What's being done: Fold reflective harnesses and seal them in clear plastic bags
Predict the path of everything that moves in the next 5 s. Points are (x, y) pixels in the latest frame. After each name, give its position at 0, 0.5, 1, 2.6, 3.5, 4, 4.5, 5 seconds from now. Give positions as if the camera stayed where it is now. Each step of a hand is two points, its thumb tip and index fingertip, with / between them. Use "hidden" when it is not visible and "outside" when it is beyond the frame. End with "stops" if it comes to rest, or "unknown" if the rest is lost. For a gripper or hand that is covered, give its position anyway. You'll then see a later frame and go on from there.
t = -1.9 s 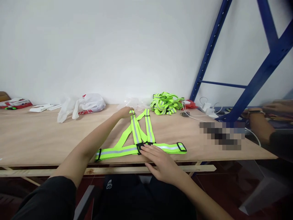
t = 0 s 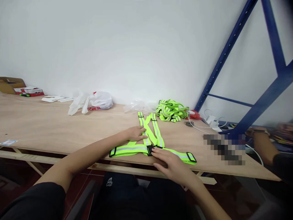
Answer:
left hand: (149, 137)/(146, 131) (153, 149)/(156, 140) (160, 178)/(165, 156) (161, 174)/(163, 153) (158, 176)/(163, 155) (157, 174)/(162, 154) (158, 159)/(161, 150) (157, 158)/(161, 148)
right hand: (156, 161)/(151, 153) (156, 120)/(152, 118) (156, 118)/(155, 116) (151, 114)/(153, 112) (149, 114)/(149, 115) (149, 116)/(149, 113) (164, 148)/(163, 142) (184, 168)/(170, 157)

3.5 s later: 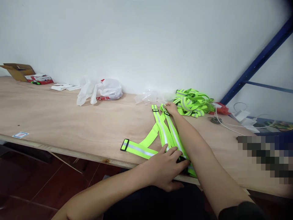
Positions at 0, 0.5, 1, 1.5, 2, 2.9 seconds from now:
neon green reflective harness: (165, 139) (165, 140) (169, 145) (164, 140) (161, 140) (171, 142)
left hand: (184, 188)/(189, 162) (184, 187)/(189, 161) (184, 168)/(186, 154) (181, 164)/(184, 151) stops
right hand: (164, 106)/(164, 106) (165, 108)/(164, 104) (192, 154)/(188, 144) (215, 179)/(196, 163) (213, 166)/(200, 152) (213, 166)/(201, 152)

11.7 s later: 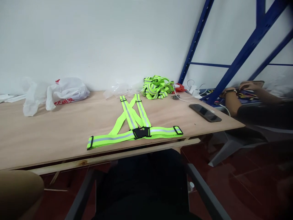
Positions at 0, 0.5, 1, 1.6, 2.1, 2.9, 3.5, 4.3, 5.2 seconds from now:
neon green reflective harness: (136, 124) (136, 124) (136, 124) (133, 125) (139, 120) (139, 123) (132, 118) (136, 122) (134, 123)

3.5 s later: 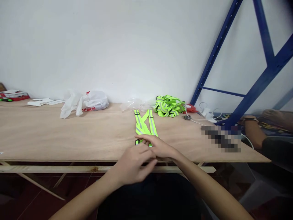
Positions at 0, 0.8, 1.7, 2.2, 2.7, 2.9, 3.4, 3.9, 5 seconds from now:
neon green reflective harness: (146, 133) (149, 137) (147, 138) (147, 137) (147, 135) (147, 137) (148, 137) (148, 136) (149, 142)
left hand: (155, 163)/(155, 166) (146, 152)/(148, 150) (148, 165)/(149, 155) (149, 147)/(150, 146) (147, 141)/(144, 143) (149, 159)/(147, 142) (143, 141)/(140, 142) (142, 136)/(143, 136) (146, 139)/(144, 139)
right hand: (141, 149)/(134, 138) (159, 155)/(157, 139) (153, 163)/(149, 147) (157, 147)/(154, 147) (155, 144)/(154, 142) (153, 159)/(152, 147) (153, 145)/(150, 143) (152, 137)/(149, 134) (154, 142)/(153, 140)

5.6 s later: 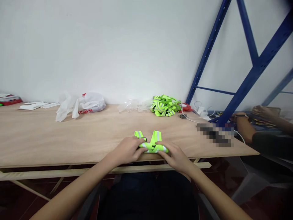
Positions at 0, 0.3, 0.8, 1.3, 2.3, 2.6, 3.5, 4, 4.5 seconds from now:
neon green reflective harness: (151, 144) (151, 141) (150, 139) (152, 141) (149, 140) (147, 139) (149, 138) stops
left hand: (146, 149)/(145, 149) (147, 133)/(145, 136) (147, 135)/(139, 135) (147, 140)/(148, 131) (147, 136)/(147, 128) (147, 139)/(145, 129) (149, 132)/(147, 129) (156, 134)/(149, 126) (151, 130)/(149, 122)
right hand: (159, 151)/(154, 145) (156, 139)/(152, 134) (154, 135)/(154, 135) (154, 137)/(154, 133) (146, 144)/(145, 132) (147, 143)/(145, 133) (145, 144)/(146, 127) (150, 140)/(150, 130) (150, 140)/(150, 130)

